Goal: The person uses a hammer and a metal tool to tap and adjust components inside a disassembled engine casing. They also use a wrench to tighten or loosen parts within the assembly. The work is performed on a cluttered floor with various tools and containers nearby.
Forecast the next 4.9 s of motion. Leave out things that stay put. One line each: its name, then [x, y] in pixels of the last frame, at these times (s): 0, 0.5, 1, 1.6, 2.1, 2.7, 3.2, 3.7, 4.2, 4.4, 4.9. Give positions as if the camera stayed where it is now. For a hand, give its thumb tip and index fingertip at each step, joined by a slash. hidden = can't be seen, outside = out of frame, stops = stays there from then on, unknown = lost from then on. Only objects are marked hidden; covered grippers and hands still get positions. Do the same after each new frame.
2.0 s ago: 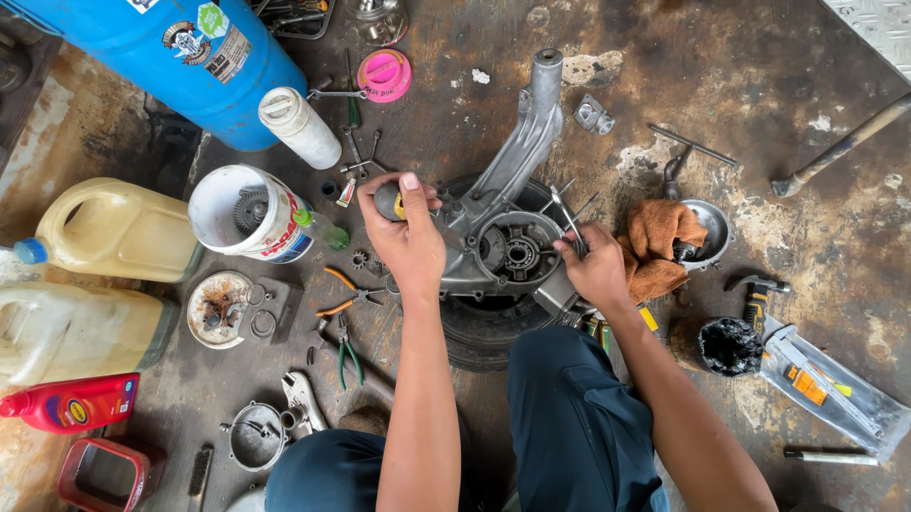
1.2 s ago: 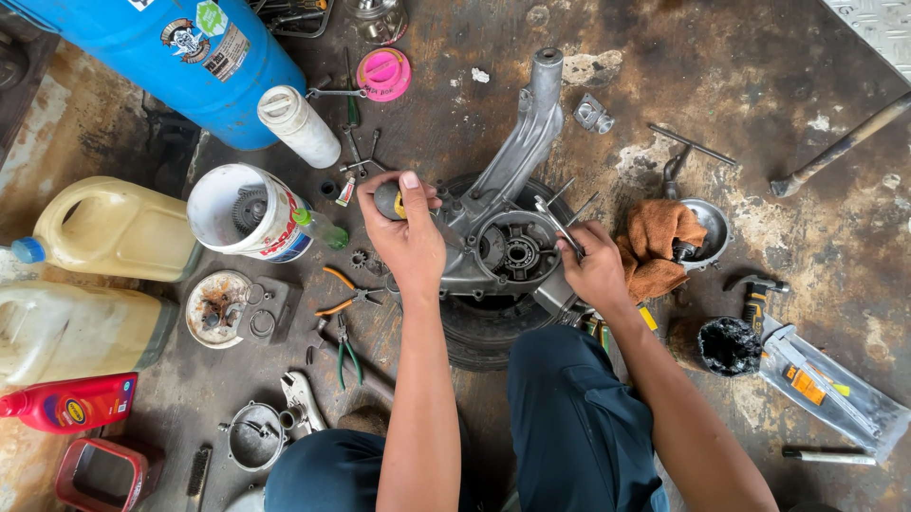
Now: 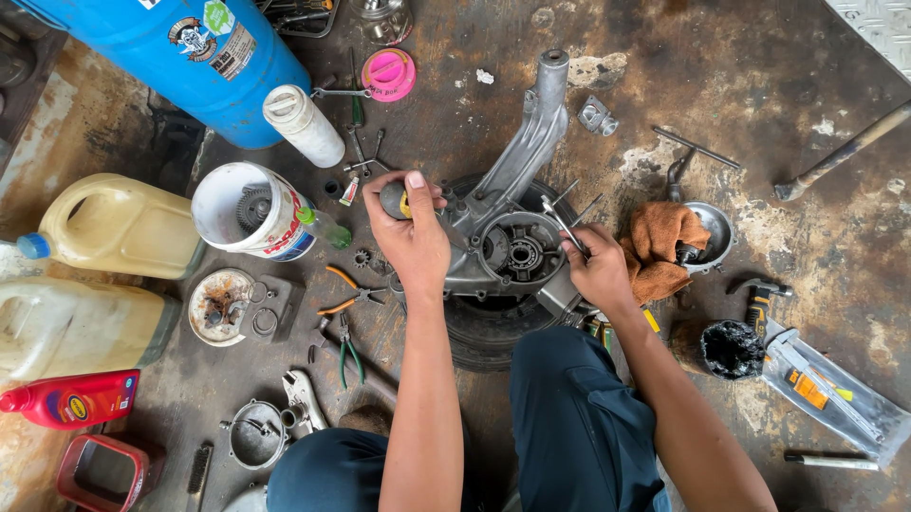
screwdriver with gray and yellow handle: [397, 201] [396, 200] [397, 201] [396, 201] [398, 199] [397, 201] [397, 199] [404, 197] [393, 205] [409, 220] [399, 224]
silver open-end wrench: [567, 229] [569, 225] [564, 230] [561, 225] [569, 222] [570, 217] [572, 213] [558, 211] [558, 241] [489, 318] [477, 400]
left hand: [412, 173]/[412, 179] [410, 173]/[411, 178] [411, 173]/[412, 178] [411, 173]/[411, 180] [413, 172]/[413, 178] [411, 174]/[411, 180] [412, 173]/[412, 178] [423, 178]/[418, 178] [417, 201]/[389, 182] [423, 215]/[395, 192] [414, 226]/[386, 205]
right hand: [563, 243]/[559, 236] [561, 245]/[573, 235] [561, 245]/[567, 234] [561, 245]/[572, 234] [563, 242]/[573, 234] [564, 246]/[572, 237] [564, 240]/[564, 230] [544, 243]/[545, 232] [537, 279]/[541, 267] [485, 355]/[484, 342] [493, 415]/[490, 404]

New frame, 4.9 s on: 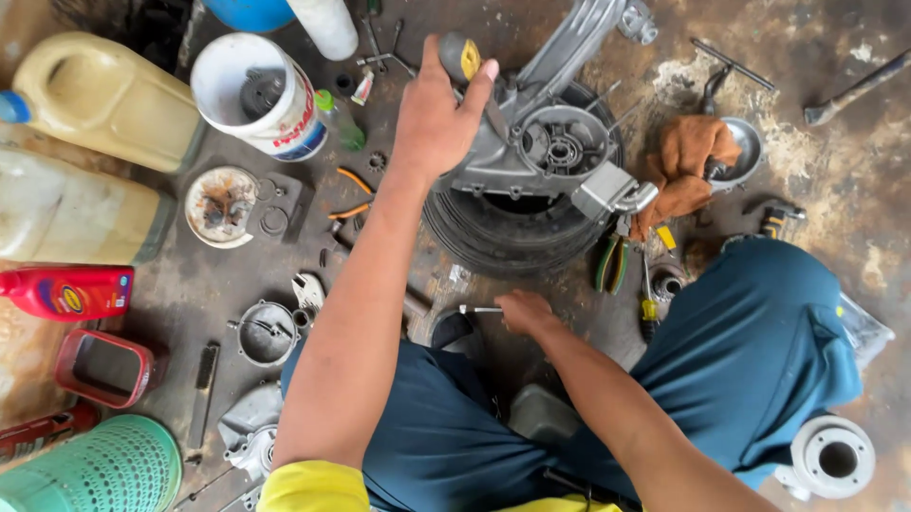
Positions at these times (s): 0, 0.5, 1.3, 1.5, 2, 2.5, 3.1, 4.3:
silver open-end wrench: [491, 309] [501, 285] [551, 153] [548, 162] [551, 157] [552, 153] [549, 159] [536, 165]
right hand: [507, 322]/[504, 312] [527, 291]/[540, 295] [554, 171]/[559, 167] [552, 173]/[556, 161] [555, 175]/[564, 170] [553, 173]/[558, 169] [549, 178]/[558, 165] [548, 178]/[550, 167]

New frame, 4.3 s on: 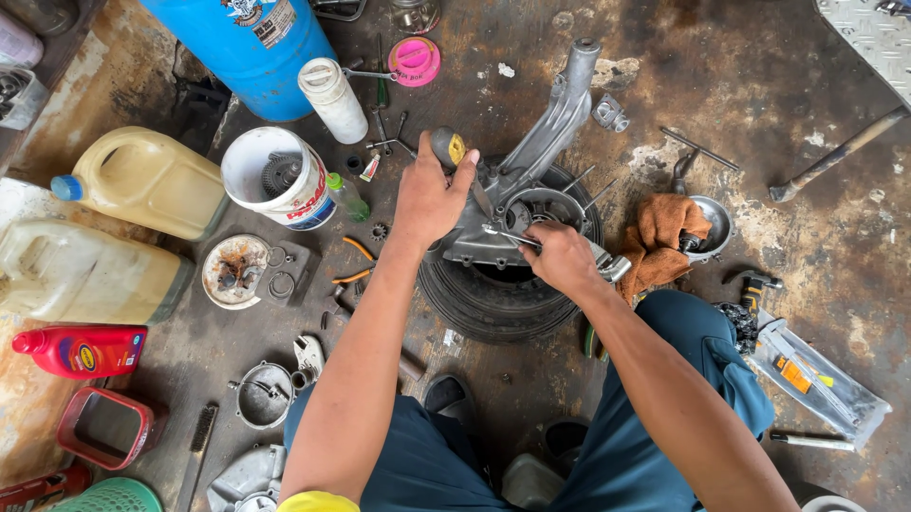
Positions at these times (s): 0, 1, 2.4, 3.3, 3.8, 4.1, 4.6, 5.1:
silver open-end wrench: [514, 238] [535, 219] [544, 216] [527, 226] [510, 238] [511, 238] [524, 226] [532, 217]

